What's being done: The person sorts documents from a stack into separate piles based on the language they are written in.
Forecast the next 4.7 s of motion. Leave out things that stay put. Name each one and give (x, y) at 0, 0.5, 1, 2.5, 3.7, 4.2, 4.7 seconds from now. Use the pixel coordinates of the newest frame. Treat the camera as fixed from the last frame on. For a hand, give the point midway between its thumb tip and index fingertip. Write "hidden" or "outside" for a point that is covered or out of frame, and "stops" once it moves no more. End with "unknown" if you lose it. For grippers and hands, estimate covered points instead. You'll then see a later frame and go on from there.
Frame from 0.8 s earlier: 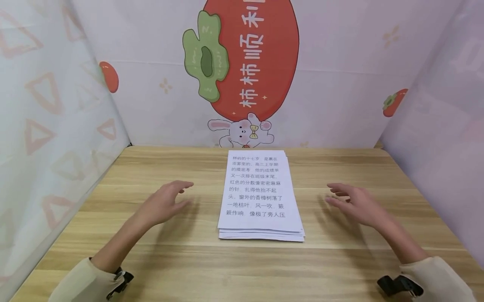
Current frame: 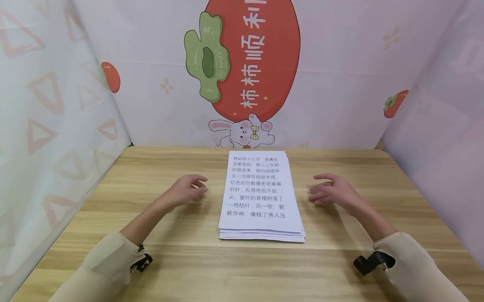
white sheet with Chinese text: (259, 187) (259, 187) (259, 187) (258, 190) (257, 189) (237, 180) (218, 176)
left hand: (207, 187) (217, 189) (221, 190) (220, 185) (224, 186) (203, 177) (184, 171)
right hand: (314, 182) (304, 184) (300, 186) (295, 190) (289, 185) (272, 178) (253, 175)

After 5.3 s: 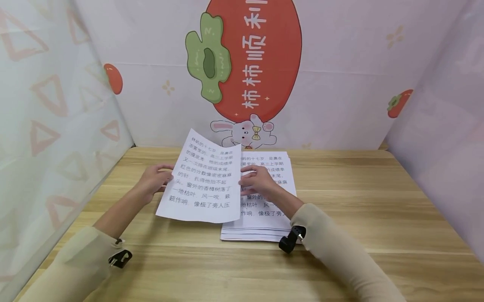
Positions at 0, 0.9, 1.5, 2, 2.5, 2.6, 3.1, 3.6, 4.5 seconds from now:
white sheet with Chinese text: (205, 180) (186, 181) (182, 185) stops
left hand: (173, 173) (152, 174) (148, 177) (145, 178) (147, 179) (146, 178) (160, 177) (189, 180) (215, 182)
right hand: (239, 177) (222, 181) (216, 180) (216, 180) (216, 180) (216, 180) (220, 186) (238, 189) (289, 178)

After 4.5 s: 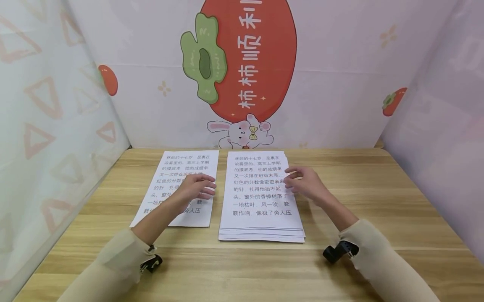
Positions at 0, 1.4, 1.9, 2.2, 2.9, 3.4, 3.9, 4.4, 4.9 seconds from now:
left hand: (212, 183) (219, 188) (220, 187) (220, 186) (222, 184) (223, 183) (225, 185) stops
right hand: (286, 177) (297, 180) (296, 181) stops

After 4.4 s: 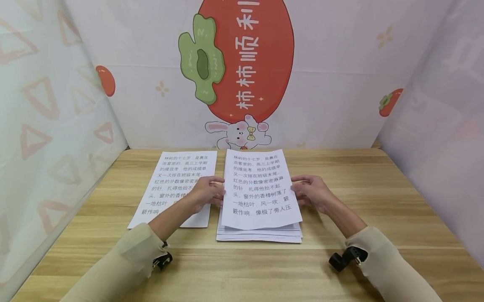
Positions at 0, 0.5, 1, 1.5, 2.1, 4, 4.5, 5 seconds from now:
white sheet with Chinese text: (258, 188) (259, 187) (267, 185) (281, 181) (297, 181) (339, 186) stops
left hand: (224, 188) (226, 188) (233, 184) (247, 182) (264, 183) (307, 188) stops
right hand: (291, 184) (292, 185) (300, 181) (314, 178) (330, 178) unknown

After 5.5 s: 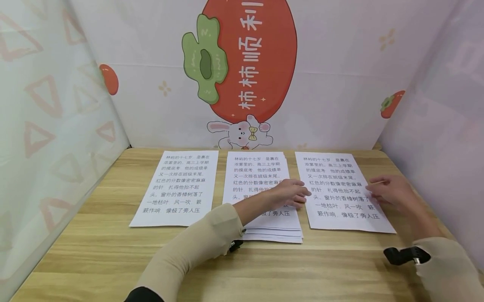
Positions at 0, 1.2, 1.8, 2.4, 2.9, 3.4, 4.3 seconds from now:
white sheet with Chinese text: (340, 189) (329, 168) (276, 168) (197, 168) (182, 181) (181, 185) (179, 185)
left hand: (309, 190) (290, 177) (241, 165) (165, 169) (150, 178) (149, 175) (217, 182)
right hand: (373, 186) (353, 166) (314, 173) (303, 177) (305, 179) (306, 179) (300, 184)

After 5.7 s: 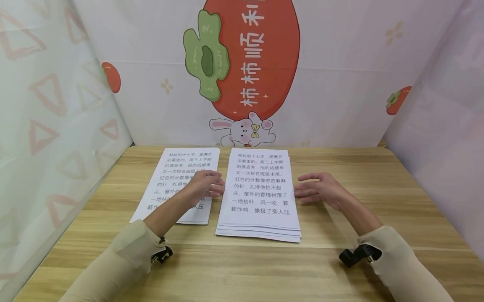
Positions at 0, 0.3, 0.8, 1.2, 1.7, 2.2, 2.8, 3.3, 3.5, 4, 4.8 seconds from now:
white sheet with Chinese text: (259, 185) (259, 186) (262, 184) (260, 185) (260, 185) (263, 185) (266, 178) (262, 177) (260, 175) (254, 165) (232, 164)
left hand: (220, 177) (221, 176) (224, 177) (223, 177) (222, 175) (225, 176) (228, 180) (229, 179) (226, 176) (219, 165) (195, 160)
right hand: (301, 182) (299, 183) (299, 182) (299, 182) (301, 181) (293, 184) (296, 178) (296, 178) (294, 178) (289, 168) (267, 167)

